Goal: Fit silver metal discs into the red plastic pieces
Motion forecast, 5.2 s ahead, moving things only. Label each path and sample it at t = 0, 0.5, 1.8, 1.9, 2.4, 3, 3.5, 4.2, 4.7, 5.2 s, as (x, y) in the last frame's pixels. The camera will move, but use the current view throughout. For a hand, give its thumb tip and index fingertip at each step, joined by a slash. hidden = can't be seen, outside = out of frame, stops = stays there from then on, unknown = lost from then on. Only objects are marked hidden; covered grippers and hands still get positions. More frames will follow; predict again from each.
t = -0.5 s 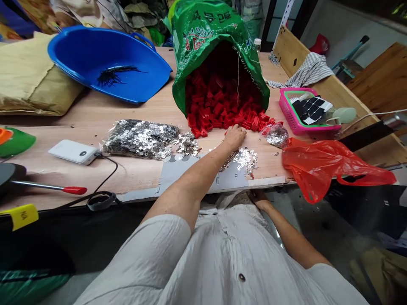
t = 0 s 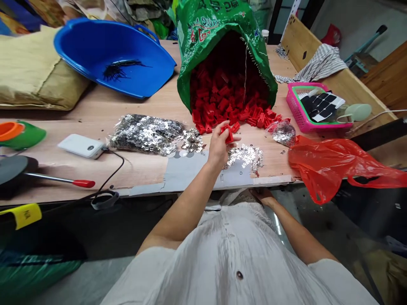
red plastic piece: (227, 134) (208, 174) (208, 190) (209, 189) (208, 186) (209, 186) (209, 187) (208, 185) (208, 186) (207, 189)
small yellow-handled pick tool: hidden hidden hidden hidden (227, 184) (234, 179) (239, 172) (244, 164) (228, 182) (232, 179)
left hand: (230, 131)/(230, 124) (204, 171)/(207, 164) (201, 189)/(211, 181) (201, 187)/(210, 177) (207, 188)/(209, 171) (209, 187)/(211, 172) (208, 188)/(210, 175) (214, 190)/(208, 177) (215, 192)/(208, 178) (214, 195)/(206, 183)
right hand: (252, 190)/(252, 187) (257, 199)/(257, 200) (244, 166)/(244, 166) (241, 168)/(241, 167) (223, 188)/(218, 187) (228, 180)/(225, 181) (248, 159)/(247, 158) (234, 166)/(234, 166) (219, 183)/(217, 184) (218, 184)/(220, 182)

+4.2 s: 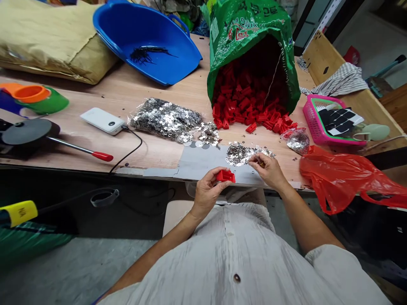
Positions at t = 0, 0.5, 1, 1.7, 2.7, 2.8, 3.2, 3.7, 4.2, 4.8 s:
red plastic piece: (226, 176) (225, 178) (225, 180) (229, 189) (224, 178) (226, 177) (227, 177) (226, 178) (223, 175) (219, 170)
small yellow-handled pick tool: (260, 163) (246, 176) (250, 174) (244, 183) (258, 166) (255, 168) (244, 181) (245, 182) (246, 176) (234, 176)
left hand: (231, 182)/(226, 170) (232, 185)/(227, 170) (231, 187)/(226, 173) (234, 197)/(233, 184) (226, 181)/(224, 168) (227, 180)/(225, 167) (227, 179)/(227, 164) (225, 179)/(228, 165) (227, 183)/(226, 165) (224, 177)/(227, 165)
right hand: (250, 163)/(249, 163) (237, 176)/(234, 177) (236, 177)/(237, 176) (236, 191)/(239, 185) (251, 167)/(252, 167) (247, 170)/(248, 169) (237, 181)/(233, 184) (234, 185)/(232, 187) (238, 179)/(232, 169) (232, 177)/(227, 175)

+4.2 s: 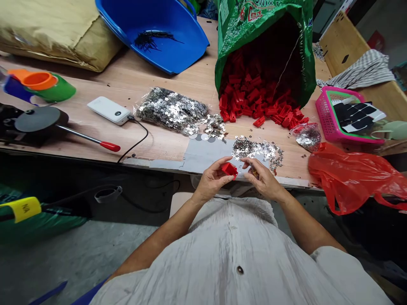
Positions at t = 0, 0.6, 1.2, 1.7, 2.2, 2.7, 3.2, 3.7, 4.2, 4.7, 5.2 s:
red plastic piece: (229, 169) (225, 164) (224, 166) (224, 164) (224, 164) (224, 165) (224, 165) (230, 170) (228, 174) (221, 187) hidden
small yellow-handled pick tool: (252, 172) (240, 170) (235, 170) (238, 170) (237, 170) (237, 170) (238, 169) hidden hidden hidden hidden
left hand: (234, 177)/(232, 159) (230, 171)/(233, 160) (229, 172)/(231, 163) (230, 171)/(230, 163) (230, 172)/(231, 164) (229, 172)/(231, 164) (229, 172)/(231, 164) (228, 163)/(225, 168) (223, 165)/(226, 169) (221, 181)/(218, 184) (222, 187)/(220, 184)
right hand: (244, 175)/(239, 164) (238, 171)/(233, 169) (236, 171)/(232, 171) (238, 171)/(233, 171) (237, 171)/(233, 171) (237, 171)/(233, 171) (237, 169)/(233, 168) (240, 176)/(233, 162) (235, 176)/(227, 167) (250, 148)/(248, 142) (261, 126)/(260, 123)

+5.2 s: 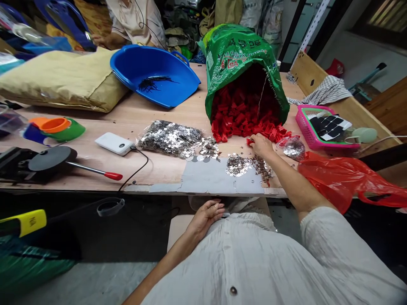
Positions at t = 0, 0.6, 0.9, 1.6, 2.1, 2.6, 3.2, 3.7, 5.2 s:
red plastic piece: (250, 141) (229, 190) (232, 194) (227, 193) (226, 193) (227, 190) (230, 194) (230, 195) (230, 200)
small yellow-handled pick tool: hidden hidden hidden (263, 167) (261, 171) (257, 177) (243, 190) (245, 188) (244, 192)
left hand: (220, 204)/(218, 202) (233, 196)/(235, 188) (229, 193)/(231, 183) (224, 192)/(228, 181) (225, 195)/(227, 182) (224, 192)/(227, 184) (229, 199)/(231, 185) (226, 199)/(229, 188) (232, 206)/(232, 196)
right hand: (250, 144)/(250, 141) (232, 196)/(229, 195) (255, 172)/(252, 171) (260, 168)/(260, 168) (258, 169)/(257, 169) (248, 179)/(248, 179) (237, 191)/(233, 193) (236, 192)/(234, 193) (236, 201)/(239, 195)

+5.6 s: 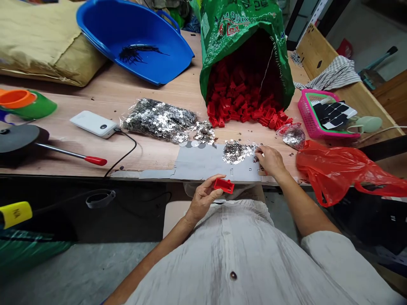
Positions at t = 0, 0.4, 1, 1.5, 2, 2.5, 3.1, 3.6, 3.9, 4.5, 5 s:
red plastic piece: (224, 186) (220, 183) (219, 175) (221, 174) (220, 175) (213, 173) (213, 174) (213, 175) (209, 176) (219, 180) hidden
small yellow-handled pick tool: (241, 178) (241, 176) (242, 173) (241, 175) (240, 177) (229, 176) (225, 177) (224, 175) hidden hidden hidden
left hand: (222, 190)/(224, 177) (218, 187)/(220, 173) (217, 175)/(218, 162) (220, 176)/(220, 162) (220, 177)/(220, 163) (218, 179)/(220, 169) (218, 180)/(220, 171) (219, 180)/(218, 172) (210, 172)/(208, 175) (213, 173)/(212, 182) (215, 190)/(209, 186)
right hand: (256, 154)/(255, 155) (255, 154)/(254, 155) (235, 174)/(229, 175) (232, 180)/(223, 183) (230, 182)/(223, 172) (228, 178)/(223, 176) (226, 179)/(221, 179) (225, 178)/(221, 177) (227, 179)/(220, 170) (226, 179)/(217, 176) (266, 133)/(269, 123)

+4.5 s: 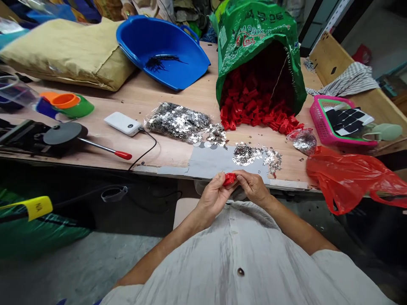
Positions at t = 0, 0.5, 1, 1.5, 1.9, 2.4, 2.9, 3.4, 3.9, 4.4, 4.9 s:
red plastic piece: hidden hidden hidden (263, 133) (259, 132) (237, 178) (234, 175) (231, 173) (232, 173) (235, 177) (236, 181)
left hand: (225, 172)/(223, 180) (224, 189)/(218, 185) (227, 191)/(224, 187) (235, 194)/(233, 192) (237, 193)/(235, 190) (238, 177)/(236, 168) (237, 180)/(231, 168) (235, 177)/(229, 165) (237, 179)/(230, 167) (235, 177)/(236, 162) (234, 176)/(242, 169)
right hand: (237, 178)/(228, 175) (276, 137)/(280, 127) (279, 129)/(279, 126) (266, 133)/(271, 126) (264, 133)/(263, 132) (247, 172)/(244, 173) (267, 161)/(266, 161) (264, 168)/(263, 168) (263, 165)/(261, 165) (247, 171)/(243, 171) (243, 176)/(237, 177)

